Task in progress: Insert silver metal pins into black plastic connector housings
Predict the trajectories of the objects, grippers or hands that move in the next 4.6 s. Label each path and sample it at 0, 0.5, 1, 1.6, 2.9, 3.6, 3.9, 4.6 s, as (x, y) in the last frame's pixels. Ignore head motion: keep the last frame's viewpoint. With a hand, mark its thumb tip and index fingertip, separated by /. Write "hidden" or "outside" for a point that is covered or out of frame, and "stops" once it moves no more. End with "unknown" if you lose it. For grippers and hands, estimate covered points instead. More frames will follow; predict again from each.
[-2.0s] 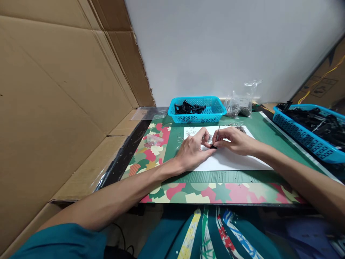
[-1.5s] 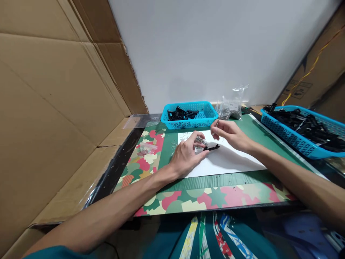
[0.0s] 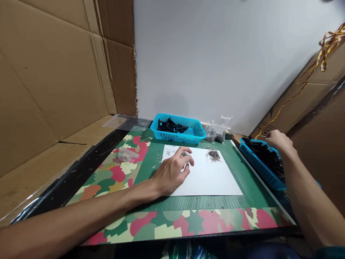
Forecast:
black plastic connector housing: hidden hidden hidden hidden (190, 174) (197, 170) (195, 172) (197, 173)
left hand: (186, 167)/(192, 168) (180, 132)/(182, 133) (181, 131)/(180, 130) (181, 122)/(179, 123) (199, 161)/(199, 164) (206, 177)/(197, 180) (202, 177)/(194, 184) (204, 180)/(194, 185)
right hand: (265, 140)/(264, 139) (225, 137)/(221, 138) (223, 144)/(225, 152) (210, 156)/(211, 159) (210, 162)/(210, 164) (210, 161)/(212, 163) (203, 168)/(205, 169) (202, 171)/(204, 172)

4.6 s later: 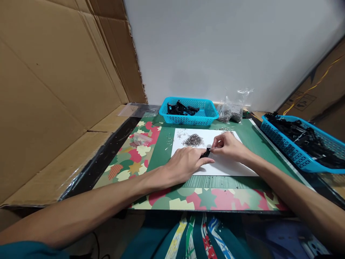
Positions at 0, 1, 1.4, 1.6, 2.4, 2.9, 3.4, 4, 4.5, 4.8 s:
black plastic connector housing: (205, 153) (205, 152) (205, 152) (206, 151) (206, 150) (206, 151) (206, 150) (205, 149) (202, 133) (195, 130)
left hand: (213, 160)/(203, 164) (212, 156)/(202, 163) (210, 154)/(202, 162) (211, 156)/(202, 161) (211, 155)/(204, 159) (211, 155)/(204, 159) (210, 153)/(204, 161) (209, 153)/(206, 156) (202, 136)/(203, 132) (199, 133)/(198, 126)
right hand: (212, 151)/(214, 152) (209, 150)/(213, 152) (209, 150)/(213, 151) (209, 150)/(214, 152) (214, 132)/(215, 145) (209, 141)/(212, 146) (209, 144)/(212, 148) (211, 136)/(214, 142) (213, 134)/(212, 138) (203, 143)/(204, 145)

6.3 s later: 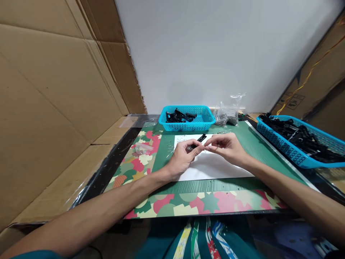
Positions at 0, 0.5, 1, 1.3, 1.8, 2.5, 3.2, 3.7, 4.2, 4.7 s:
black plastic connector housing: (199, 141) (198, 139) (201, 142) (203, 142) (205, 143) (205, 143) (207, 149) (210, 157) (207, 159) (207, 160)
thin metal pick tool: (219, 146) (218, 144) (226, 157) (224, 162) (223, 164) (225, 162) (225, 156) (223, 140) (214, 141) (213, 143)
left hand: (207, 146)/(203, 151) (205, 145)/(204, 148) (211, 152)/(197, 135) (211, 154)/(202, 135) (211, 155)/(205, 136) (212, 154)/(207, 138) (209, 153)/(204, 148) (208, 160)/(205, 156) (208, 164)/(204, 161) (208, 164)/(204, 163)
right hand: (205, 148)/(204, 148) (206, 146)/(207, 149) (213, 147)/(212, 150) (212, 150)/(209, 153) (212, 152)/(208, 156) (212, 152)/(207, 156) (212, 149)/(209, 151) (224, 137)/(212, 140) (207, 145)/(212, 157) (206, 148)/(212, 159)

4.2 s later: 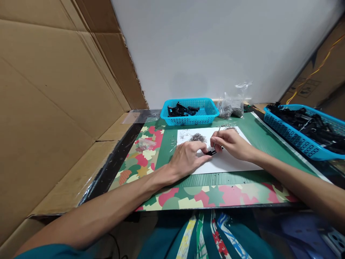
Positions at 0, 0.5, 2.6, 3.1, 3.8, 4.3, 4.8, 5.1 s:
black plastic connector housing: hidden hidden hidden hidden (182, 99) (194, 138) (193, 136) (202, 138)
left hand: (211, 157)/(207, 154) (212, 157)/(207, 156) (181, 108)/(183, 110) (194, 113)/(192, 111) (184, 95)/(182, 96) (187, 138)/(190, 145) (189, 139)/(189, 147) (196, 139)/(197, 149)
right hand: (210, 138)/(216, 150) (209, 141)/(216, 152) (248, 108)/(243, 114) (228, 136)/(224, 139) (209, 144)/(209, 144) (212, 148)/(208, 149) (209, 145)/(210, 145) (211, 139)/(210, 140)

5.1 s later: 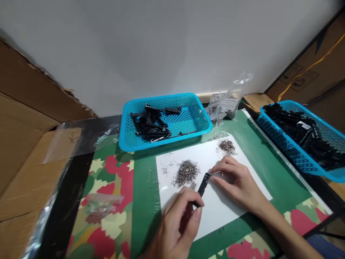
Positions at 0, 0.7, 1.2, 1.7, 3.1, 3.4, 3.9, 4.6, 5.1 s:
black plastic connector housing: (202, 189) (194, 182) (185, 184) (189, 188) (190, 196) (194, 216) (206, 238) (204, 255) (204, 254)
left hand: (197, 204)/(198, 210) (193, 190)/(191, 192) (186, 196)/(188, 198) (194, 203)/(199, 202) (207, 218)/(204, 205) (220, 247)/(211, 220) outside/(220, 250) outside outside
right hand: (210, 175)/(208, 175) (213, 178)/(211, 179) (211, 185)/(209, 187) (212, 190)/(212, 189) (216, 182)/(215, 184) (230, 233)/(227, 222) outside/(214, 258) outside outside

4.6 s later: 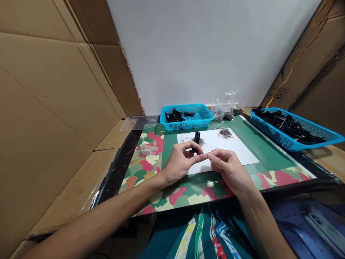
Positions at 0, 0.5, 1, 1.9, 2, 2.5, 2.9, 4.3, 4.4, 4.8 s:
black plastic connector housing: (197, 140) (197, 142) (199, 144) (206, 150) (209, 149) (210, 150) (211, 149) (215, 152) (216, 153) (214, 155)
thin metal pick tool: (221, 159) (230, 167) (233, 171) (224, 181) (223, 182) (221, 185) (219, 182) (223, 186) (225, 185) (225, 176)
left hand: (212, 157)/(203, 155) (211, 157)/(203, 158) (211, 164)/(203, 161) (211, 161)/(215, 154) (212, 162)/(215, 154) (211, 161)/(215, 158) (212, 161)/(216, 156) (212, 162)/(216, 152) (212, 162)/(217, 153) (209, 156)/(215, 159)
right hand: (207, 154)/(206, 160) (207, 156)/(206, 160) (207, 161)/(205, 163) (217, 161)/(212, 163) (218, 161)/(212, 164) (215, 163)/(210, 166) (217, 163)/(211, 168) (217, 165)/(210, 167) (216, 166)/(210, 168) (211, 165)/(208, 163)

